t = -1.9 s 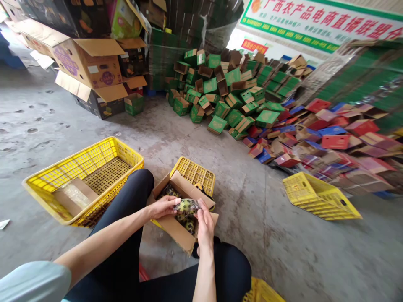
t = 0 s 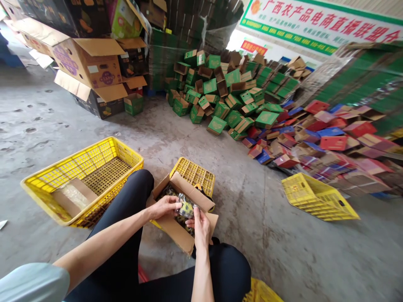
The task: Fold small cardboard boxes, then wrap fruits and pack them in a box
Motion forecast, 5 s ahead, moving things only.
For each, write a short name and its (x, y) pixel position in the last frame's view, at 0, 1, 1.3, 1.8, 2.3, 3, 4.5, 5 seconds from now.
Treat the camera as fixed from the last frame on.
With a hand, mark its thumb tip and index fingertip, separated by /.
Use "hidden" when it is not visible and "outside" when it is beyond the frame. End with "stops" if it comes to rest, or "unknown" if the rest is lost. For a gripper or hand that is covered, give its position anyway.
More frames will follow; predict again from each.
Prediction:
green fruit in black-dotted plastic wrap: hidden hidden hidden hidden hidden (174, 200) (183, 206) (187, 208)
left hand: (182, 204)/(183, 206) (180, 200)/(177, 204) (180, 196)/(179, 203) (181, 205)/(185, 198) (181, 203)/(177, 207) (174, 199)/(177, 196) (183, 212)/(185, 206) (182, 212)/(185, 204)
right hand: (196, 206)/(190, 209) (186, 211)/(190, 203) (190, 208)/(190, 204) (196, 206)/(190, 210) (194, 208)/(190, 205) (193, 211)/(189, 201) unknown

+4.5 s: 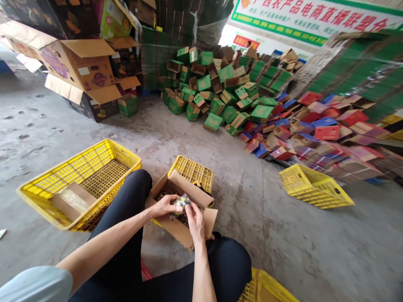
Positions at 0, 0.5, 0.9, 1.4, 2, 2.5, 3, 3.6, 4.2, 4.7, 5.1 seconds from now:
green fruit in black-dotted plastic wrap: (182, 203) (186, 205) (189, 207) (190, 208) (185, 207) (186, 206) (187, 208) (187, 209) (186, 208) (183, 207) (186, 204)
left hand: (183, 209)/(184, 203) (182, 209)/(184, 201) (182, 207)/(178, 207) (182, 204)/(178, 205) (179, 195)/(183, 200) (179, 207)/(183, 191) (181, 204)/(183, 200) (181, 203)/(182, 201) (181, 211)/(185, 201) (182, 209)/(180, 203) (181, 210)/(183, 192)

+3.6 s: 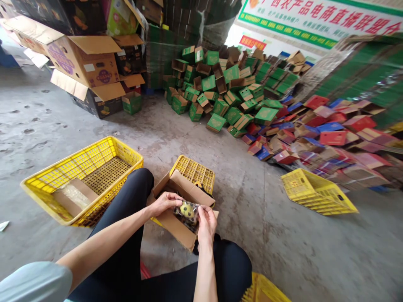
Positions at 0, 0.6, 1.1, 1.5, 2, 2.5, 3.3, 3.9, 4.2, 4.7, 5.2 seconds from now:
green fruit in black-dotted plastic wrap: (188, 210) (187, 209) (184, 207) (187, 204) (185, 202) (184, 204) (187, 204) (193, 190) (196, 171) (199, 169) (193, 181)
yellow tape dispenser: (200, 185) (200, 185) (200, 185) (200, 185) (200, 185) (200, 185) (200, 185) (200, 185) (207, 185) (215, 181) (224, 175)
left hand: (182, 203)/(184, 201) (182, 212)/(186, 202) (183, 210)/(181, 203) (182, 211)/(184, 192) (179, 193)/(181, 194) (180, 202)/(180, 192) (178, 210)/(185, 185) (195, 187)/(195, 186) (194, 162)/(196, 166) (195, 164)/(195, 166) (197, 167)/(195, 163)
right hand: (200, 206)/(201, 206) (203, 206)/(203, 204) (195, 207)/(194, 205) (197, 207)/(197, 205) (192, 209)/(192, 208) (196, 206)/(197, 199) (196, 208)/(194, 204) (222, 198)/(217, 198) (213, 193)/(216, 194) unknown

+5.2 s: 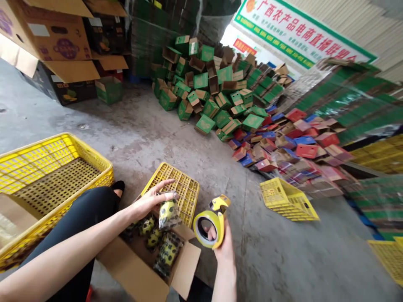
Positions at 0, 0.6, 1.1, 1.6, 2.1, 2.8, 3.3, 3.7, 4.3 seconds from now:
green fruit in black-dotted plastic wrap: (169, 212) (176, 225) (170, 226) (172, 233) (171, 225) (172, 221) (162, 199) (165, 202) (167, 187)
yellow tape dispenser: (212, 223) (198, 238) (193, 237) (194, 242) (191, 238) (193, 241) (194, 245) (197, 235) (215, 227)
left hand: (174, 194)/(175, 182) (187, 217)/(190, 222) (185, 222)/(178, 228) (181, 227)/(183, 230) (185, 225)/(179, 230) (183, 228)/(172, 229) (171, 209)/(161, 212) (173, 210)/(165, 211) (179, 171)/(175, 184)
right hand: (223, 217)/(214, 231) (212, 243)/(203, 241) (205, 242)/(202, 244) (208, 248)/(201, 248) (206, 244)/(197, 244) (204, 247)/(203, 251) (200, 250)/(207, 255) (199, 238)/(208, 246) (218, 221)/(223, 231)

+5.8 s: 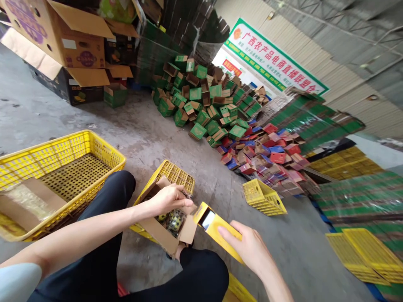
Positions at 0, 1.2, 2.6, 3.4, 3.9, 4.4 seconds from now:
green fruit in black-dotted plastic wrap: (181, 196) (187, 178) (185, 173) (187, 206) (202, 226) (196, 234)
yellow tape dispenser: (218, 230) (207, 188) (188, 191) stops
left hand: (194, 201)/(183, 208) (195, 178)/(188, 181) (194, 160)/(188, 171) (200, 204)/(192, 204) (212, 230)/(212, 217) (208, 240)/(205, 193)
right hand: (219, 225)/(232, 240) (207, 190)/(212, 194) (188, 194)/(190, 195) (207, 200)/(202, 201) (228, 213)/(224, 213) (232, 204)/(228, 204)

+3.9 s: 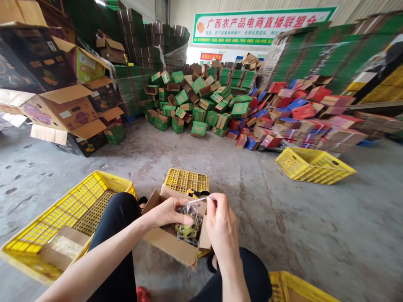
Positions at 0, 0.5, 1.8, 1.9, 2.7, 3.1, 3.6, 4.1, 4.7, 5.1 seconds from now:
green fruit in black-dotted plastic wrap: (188, 224) (185, 235) (172, 225) (172, 226) (172, 227) (169, 228) (175, 238) (168, 232) (176, 225) (186, 225)
left hand: (196, 224)/(203, 210) (194, 238)/(191, 187) (173, 202)/(179, 206) (176, 211)/(179, 206) (177, 208)/(177, 213) (176, 207)/(175, 212) (179, 215)/(177, 219) (179, 221)/(178, 211) (181, 221)/(184, 211) (185, 212)/(183, 215)
right hand: (210, 198)/(208, 200) (207, 186)/(206, 188) (190, 202)/(198, 205) (190, 202)/(198, 205) (190, 210)/(194, 206) (175, 231)/(171, 214) (179, 230)/(185, 214) (175, 225)/(176, 222) (185, 218)/(183, 216) (188, 217)/(188, 210)

